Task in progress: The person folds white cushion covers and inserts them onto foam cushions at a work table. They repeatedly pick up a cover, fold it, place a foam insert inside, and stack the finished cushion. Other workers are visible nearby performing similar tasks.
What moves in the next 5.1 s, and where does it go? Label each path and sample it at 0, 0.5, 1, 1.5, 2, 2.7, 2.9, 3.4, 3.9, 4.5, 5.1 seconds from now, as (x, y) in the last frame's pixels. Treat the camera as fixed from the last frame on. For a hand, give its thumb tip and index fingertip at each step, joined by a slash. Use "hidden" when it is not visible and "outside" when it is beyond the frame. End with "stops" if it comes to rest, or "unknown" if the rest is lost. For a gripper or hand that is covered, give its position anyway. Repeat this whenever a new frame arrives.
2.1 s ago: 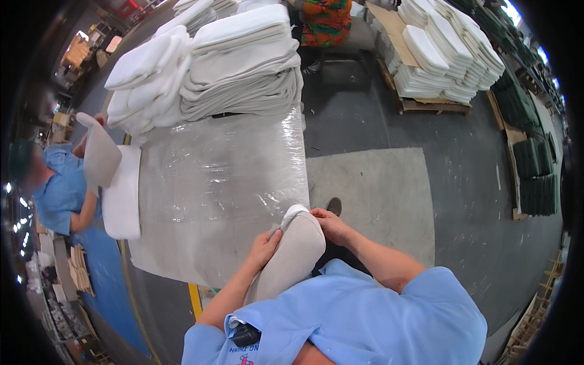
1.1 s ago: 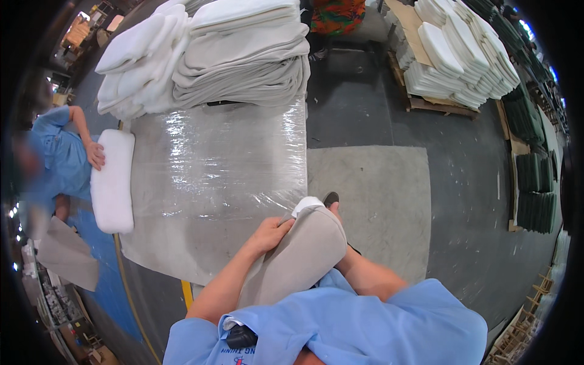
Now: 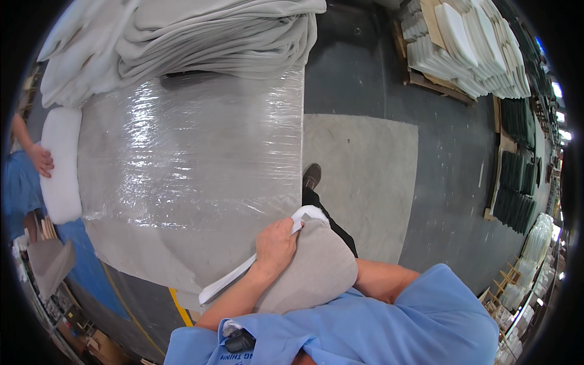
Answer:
padded cushion with grey fabric cover: (303, 272) (299, 272) (291, 273) (300, 279) (297, 275) (296, 270) (296, 269) (298, 272) (298, 272) (298, 275) (291, 277)
left hand: (300, 225)/(290, 231) (302, 222)/(292, 226) (303, 222)/(291, 226) (315, 233)/(307, 232) (317, 222)/(306, 219) (318, 215)/(305, 215) (317, 220)/(303, 220) (316, 220)/(304, 221) (316, 222)/(304, 225) (316, 223)/(305, 228) (326, 231)/(330, 225)
right hand: (321, 221)/(314, 230) (310, 229)/(307, 235) (303, 224)/(306, 225) (328, 224)/(324, 221) (320, 215)/(323, 218) (314, 210)/(317, 216) (321, 211)/(321, 216) (318, 214)/(320, 218) (318, 218)/(320, 221) (315, 221)/(317, 224) (319, 226)/(309, 233)

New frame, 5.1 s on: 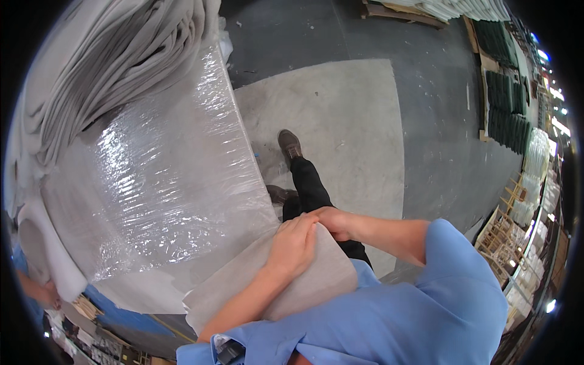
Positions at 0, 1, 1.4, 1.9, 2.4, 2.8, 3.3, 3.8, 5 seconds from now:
padded cushion with grey fabric cover: (290, 281) (281, 278) (265, 282) (267, 284) (253, 284) (199, 283) (246, 312) (261, 291) (266, 292)
left hand: (312, 227)/(315, 217) (263, 254)/(266, 236) (198, 320)/(187, 314) (205, 311)/(212, 307) (179, 314)/(191, 294) (202, 321)/(175, 298) (236, 346)/(208, 326) (253, 328)/(223, 305) (317, 236)/(310, 228)
right hand: (305, 213)/(297, 223) (312, 185)/(298, 204) (303, 240)/(305, 212) (293, 217)/(299, 216) (297, 227)/(296, 217) (292, 261)/(286, 221) (288, 256)/(300, 248) (295, 252)/(299, 250) (296, 248)/(289, 243)

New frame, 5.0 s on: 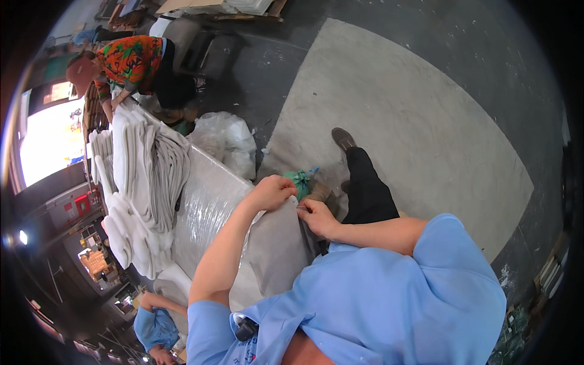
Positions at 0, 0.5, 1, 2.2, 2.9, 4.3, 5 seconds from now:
padded cushion with grey fabric cover: (278, 251) (273, 253) (272, 254) (311, 236) (338, 223) (332, 238) (319, 231)
left hand: (292, 192)/(292, 190) (290, 198)/(288, 196) (297, 204)/(290, 200) (314, 185)/(311, 192) (327, 175)/(327, 181) (294, 186)/(297, 187) (298, 228)/(301, 216)
right hand: (295, 210)/(295, 211) (297, 206)/(296, 208) (299, 204)/(299, 208) (316, 188)/(313, 195) (326, 167)/(320, 180) (317, 182)/(321, 187) (300, 160)/(301, 183)

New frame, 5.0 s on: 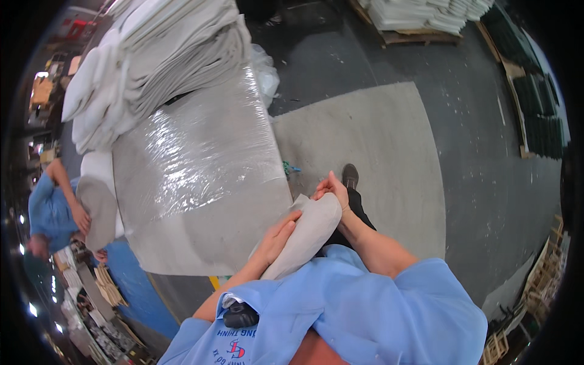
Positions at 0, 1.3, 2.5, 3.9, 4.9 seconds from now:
padded cushion with grey fabric cover: (304, 237) (288, 234) (290, 230) (269, 244) (284, 238)
left hand: (290, 223)/(296, 212) (257, 251)/(260, 250) (262, 271)/(257, 271) (261, 246)/(263, 246) (242, 242)/(245, 245)
right hand: (332, 168)/(318, 186) (260, 186)/(268, 180) (257, 154)/(258, 140) (273, 244)/(256, 259) (240, 211)/(244, 206)

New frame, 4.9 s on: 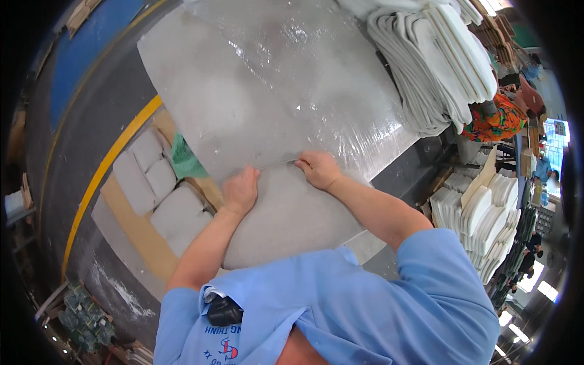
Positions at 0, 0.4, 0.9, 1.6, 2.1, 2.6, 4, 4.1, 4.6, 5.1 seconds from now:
padded cushion with grey fabric cover: (290, 217) (300, 208) (297, 223) (298, 220) (292, 214) (296, 216) (274, 144) (280, 146) (270, 149) (285, 144)
left hand: (257, 171)/(252, 174) (239, 215)/(225, 196) (246, 235)/(212, 222) (229, 198)/(227, 209) (221, 218)/(222, 217) (226, 205)/(234, 210) (156, 80)/(186, 79) (173, 56)/(201, 59) (225, 47)/(257, 50) (231, 64)/(255, 51)
right hand: (296, 161)/(299, 161) (342, 173)/(354, 145) (339, 202)/(362, 190) (337, 165)/(351, 175) (358, 181)/(361, 175) (352, 172)/(355, 185) (340, 212)/(356, 185) (323, 225)/(343, 199) (300, 186)/(297, 178) (257, 59)/(249, 52)

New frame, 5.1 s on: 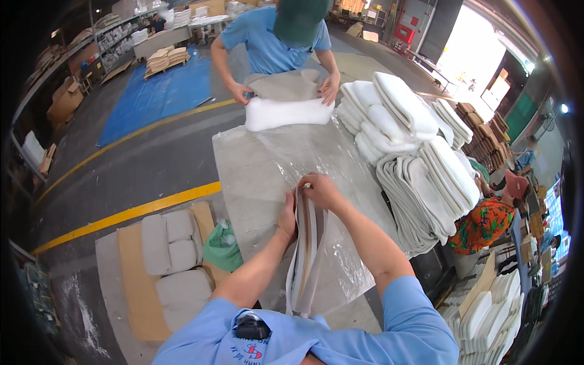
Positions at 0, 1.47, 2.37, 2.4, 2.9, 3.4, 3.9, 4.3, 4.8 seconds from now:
padded cushion with grey fabric cover: (308, 251) (327, 256) (327, 253) (327, 256) (305, 256) (313, 265) (330, 270) (336, 277) (335, 274)
left hand: (287, 188)/(301, 184) (316, 207)/(326, 216) (336, 190)/(332, 200) (332, 189)/(328, 198) (226, 219)/(230, 221) (258, 312)/(260, 275) (321, 279)/(336, 264) (375, 237)/(381, 231) (380, 231)/(382, 230)
right hand: (302, 189)/(298, 183) (337, 207)/(334, 209) (325, 210)/(323, 208) (324, 211)/(323, 208) (381, 274)/(363, 267) (385, 237)/(366, 233) (376, 236)/(380, 236) (380, 246)/(379, 245) (378, 238)/(371, 242)

